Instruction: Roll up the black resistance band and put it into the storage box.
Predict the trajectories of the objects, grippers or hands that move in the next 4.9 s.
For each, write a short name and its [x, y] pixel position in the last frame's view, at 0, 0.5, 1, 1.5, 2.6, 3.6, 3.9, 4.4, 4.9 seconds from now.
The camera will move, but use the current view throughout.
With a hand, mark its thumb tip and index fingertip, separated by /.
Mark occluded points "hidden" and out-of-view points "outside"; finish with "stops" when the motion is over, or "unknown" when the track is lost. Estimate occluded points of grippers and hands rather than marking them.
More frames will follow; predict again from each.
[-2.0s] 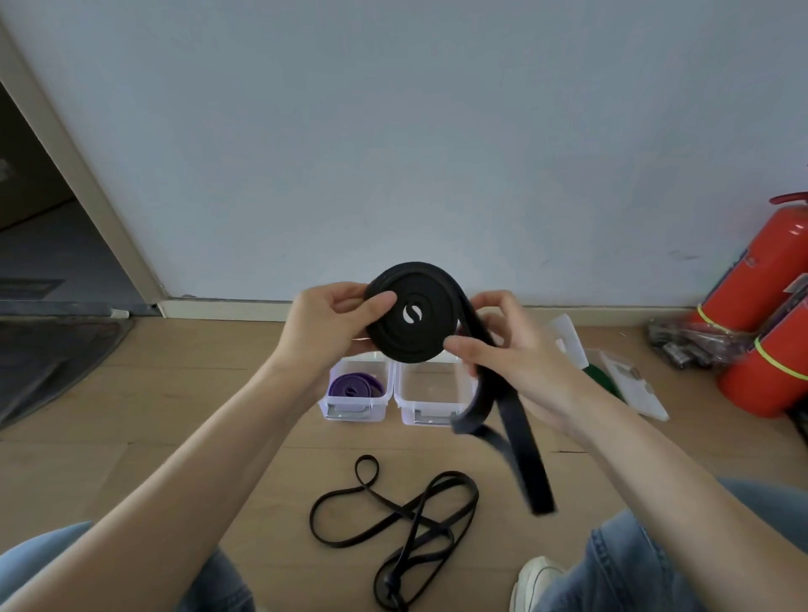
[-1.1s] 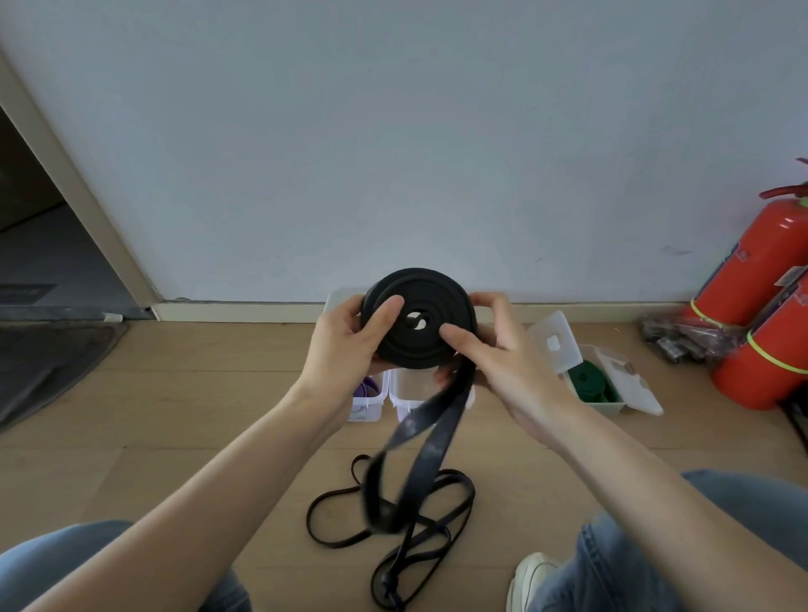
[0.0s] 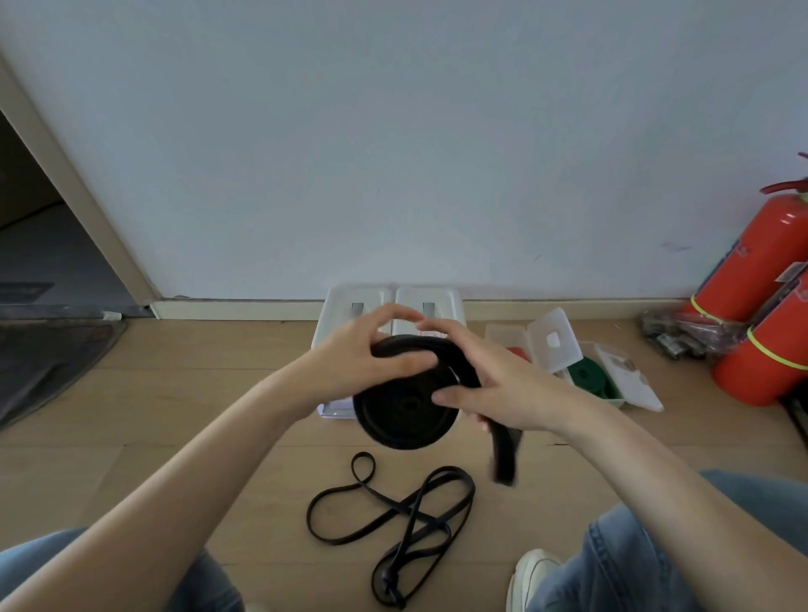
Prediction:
wide black resistance band: [408, 394] [345, 318] [350, 318] [381, 313] [459, 377] [428, 363] [424, 363] [416, 380] [415, 382]
left hand: [436, 353]/[433, 319] [338, 266]/[346, 266] [340, 270]/[348, 271] [354, 273]/[366, 276] [413, 316]/[395, 366] [397, 360]/[395, 363] [401, 366]/[408, 342] [396, 378]/[404, 345] [367, 432]/[376, 418]
right hand: [427, 390]/[407, 324] [460, 373]/[445, 360] [502, 327]/[505, 311] [423, 329]/[432, 330] [469, 334]/[455, 312] [426, 400]/[441, 362] [421, 394]/[438, 366] [417, 413]/[435, 374] [432, 389]/[428, 387]

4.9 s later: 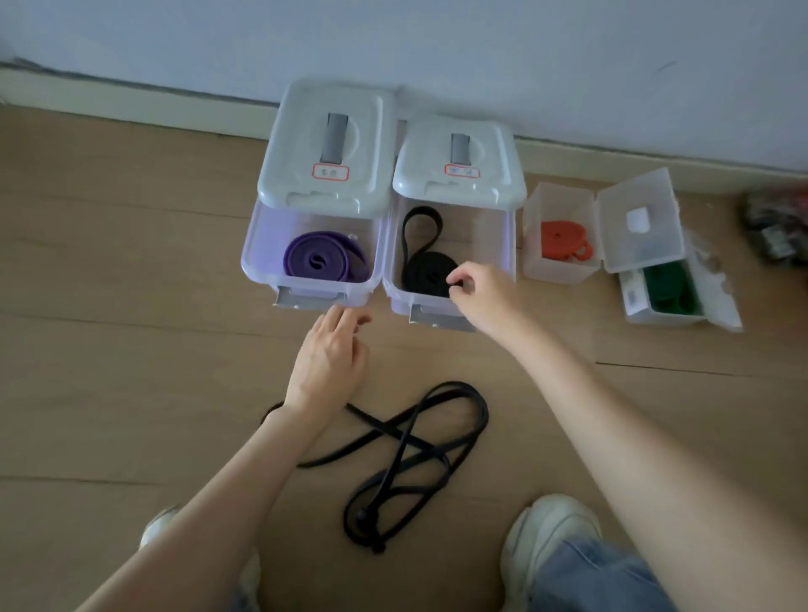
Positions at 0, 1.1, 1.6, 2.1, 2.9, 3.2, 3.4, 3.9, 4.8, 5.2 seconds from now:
thin knotted black resistance band: [407, 448] [383, 436] [423, 480] [405, 444] [417, 479] [380, 525] [483, 248] [403, 480] [464, 383] [444, 538]
left hand: [347, 342]/[362, 321] [323, 481]/[340, 433] [375, 536]/[364, 534] [474, 466]/[446, 472] unknown
right hand: [455, 283]/[447, 278] [380, 497]/[371, 481] [707, 516]/[640, 532] [541, 551]/[476, 535] unknown

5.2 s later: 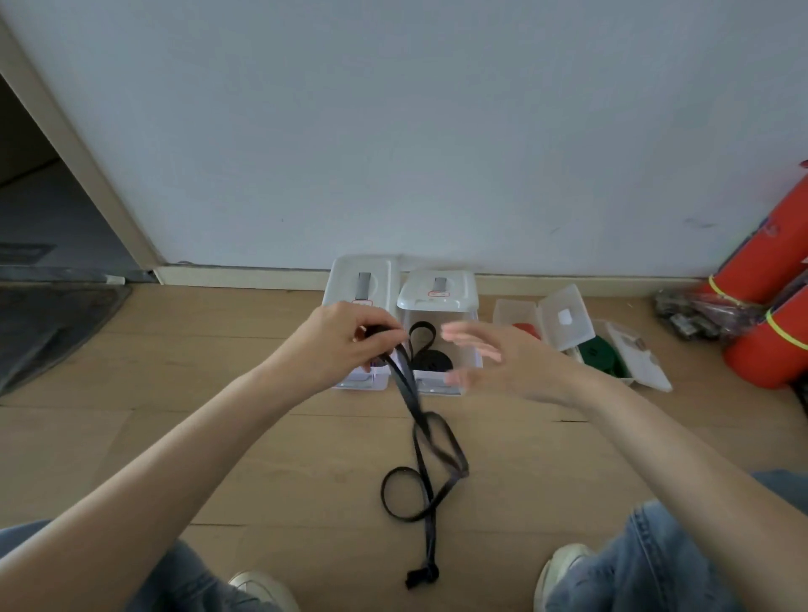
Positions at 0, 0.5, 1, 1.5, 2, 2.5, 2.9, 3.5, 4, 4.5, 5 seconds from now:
thin knotted black resistance band: [413, 404] [420, 364] [455, 325] [439, 338] [418, 312] [423, 346] [420, 285] [408, 300] [427, 336] [421, 357] [414, 295]
left hand: [402, 333]/[407, 346] [424, 307]/[430, 318] [435, 347]/[425, 342] [414, 361]/[424, 351] [420, 313]/[429, 314] [414, 349]/[408, 343] [418, 301]/[416, 300] [413, 290]/[425, 290] [421, 316]/[433, 314] [426, 345]/[432, 350] [398, 276]/[412, 283]
right hand: [440, 380]/[434, 331] [406, 344]/[410, 332] [431, 324]/[425, 314] [422, 349]/[414, 329] [418, 338]/[433, 314] [433, 342]/[410, 315] [429, 317]/[442, 308] [440, 305]/[452, 287] [440, 327]/[436, 304] [439, 351]/[423, 332] [445, 316]/[450, 311]

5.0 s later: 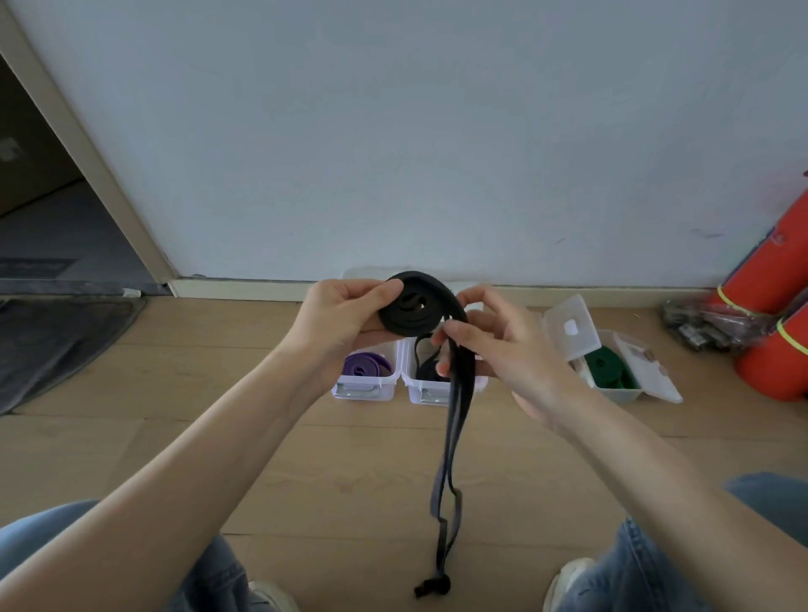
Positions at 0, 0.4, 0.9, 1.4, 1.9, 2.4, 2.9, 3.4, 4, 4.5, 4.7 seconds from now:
thin knotted black resistance band: [414, 304] [402, 328] [389, 304] [425, 346] [413, 298] [448, 363] [414, 301] [418, 346] [406, 309] [421, 338] [403, 306]
left hand: [399, 287]/[413, 293] [399, 308]/[410, 309] [388, 287]/[402, 281] [419, 339]/[432, 334] [400, 279]/[405, 284] [444, 355]/[450, 351] [407, 285]/[420, 287] [431, 294]/[433, 319] [404, 255]/[401, 294] [433, 291]/[429, 319] [402, 253]/[403, 289]
right hand: [444, 324]/[449, 319] [452, 318]/[455, 324] [441, 326]/[445, 311] [442, 323]/[429, 305] [432, 331]/[456, 322] [447, 325]/[431, 313] [459, 312]/[453, 305] [447, 331]/[440, 311] [436, 327]/[440, 306] [457, 327]/[455, 308] [457, 324]/[455, 315]

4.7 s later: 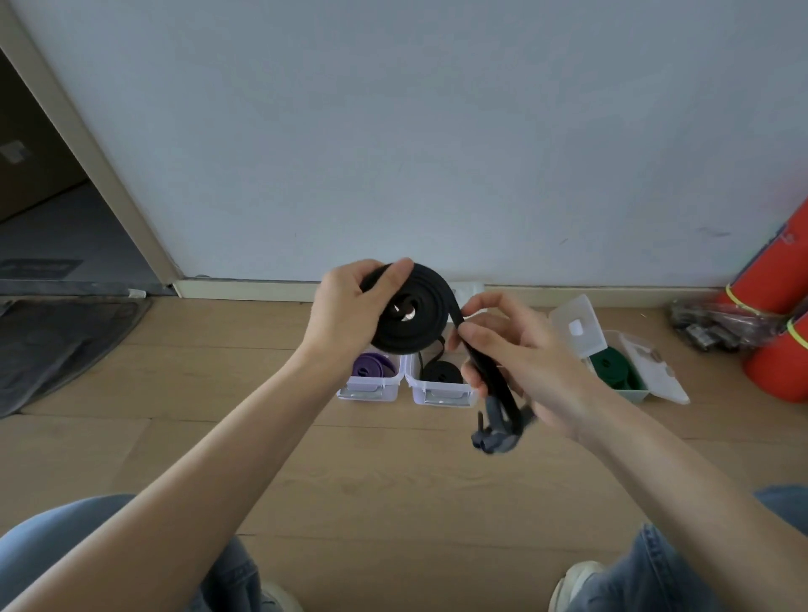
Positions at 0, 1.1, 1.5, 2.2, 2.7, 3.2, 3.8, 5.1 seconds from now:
thin knotted black resistance band: [407, 308] [414, 318] [421, 348] [405, 324] [423, 360] [396, 352] [416, 326] [402, 356]
left hand: [406, 254]/[406, 291] [399, 253]/[410, 282] [426, 297]/[432, 304] [417, 270]/[419, 290] [464, 318]/[461, 323] [446, 312]/[441, 316] [418, 267]/[422, 282] [435, 311]/[435, 314]
right hand: [461, 326]/[459, 317] [466, 314]/[454, 313] [453, 352]/[441, 315] [459, 330]/[454, 336] [444, 346]/[457, 328] [482, 331]/[485, 333] [450, 328]/[431, 308] [485, 359]/[463, 346]

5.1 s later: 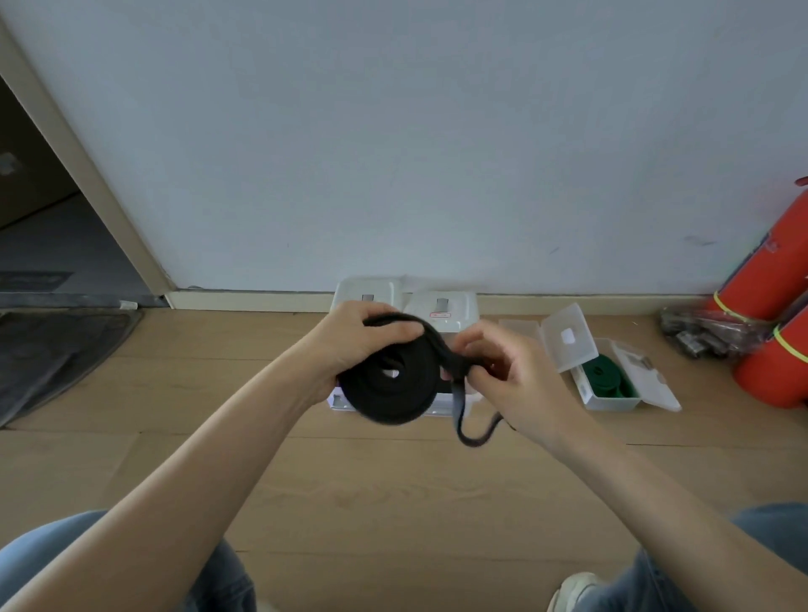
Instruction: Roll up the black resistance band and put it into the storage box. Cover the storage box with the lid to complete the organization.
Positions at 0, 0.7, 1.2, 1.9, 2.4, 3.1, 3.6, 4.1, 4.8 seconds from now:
thin knotted black resistance band: [391, 370] [414, 337] [390, 372] [428, 307] [441, 367] [431, 388] [428, 379] [431, 376] hidden
white box lid with gray handle: [441, 309] [441, 309] [441, 309] [441, 309] [441, 309] [441, 309] [441, 309] [430, 280] [437, 316]
left hand: [425, 324]/[425, 327] [411, 283]/[413, 294] [428, 313]/[425, 334] [423, 259]/[424, 279] [399, 345]/[404, 348] [400, 374]/[402, 358] [399, 367]/[403, 356] [404, 313]/[405, 317] [407, 375]/[402, 372]
right hand: [474, 372]/[452, 360] [438, 343]/[440, 285] [463, 383]/[455, 363] [450, 297]/[441, 304] [448, 366]/[445, 357] [425, 375]/[443, 359] [441, 368]/[443, 344] [472, 309]/[483, 312] [474, 378]/[487, 361]

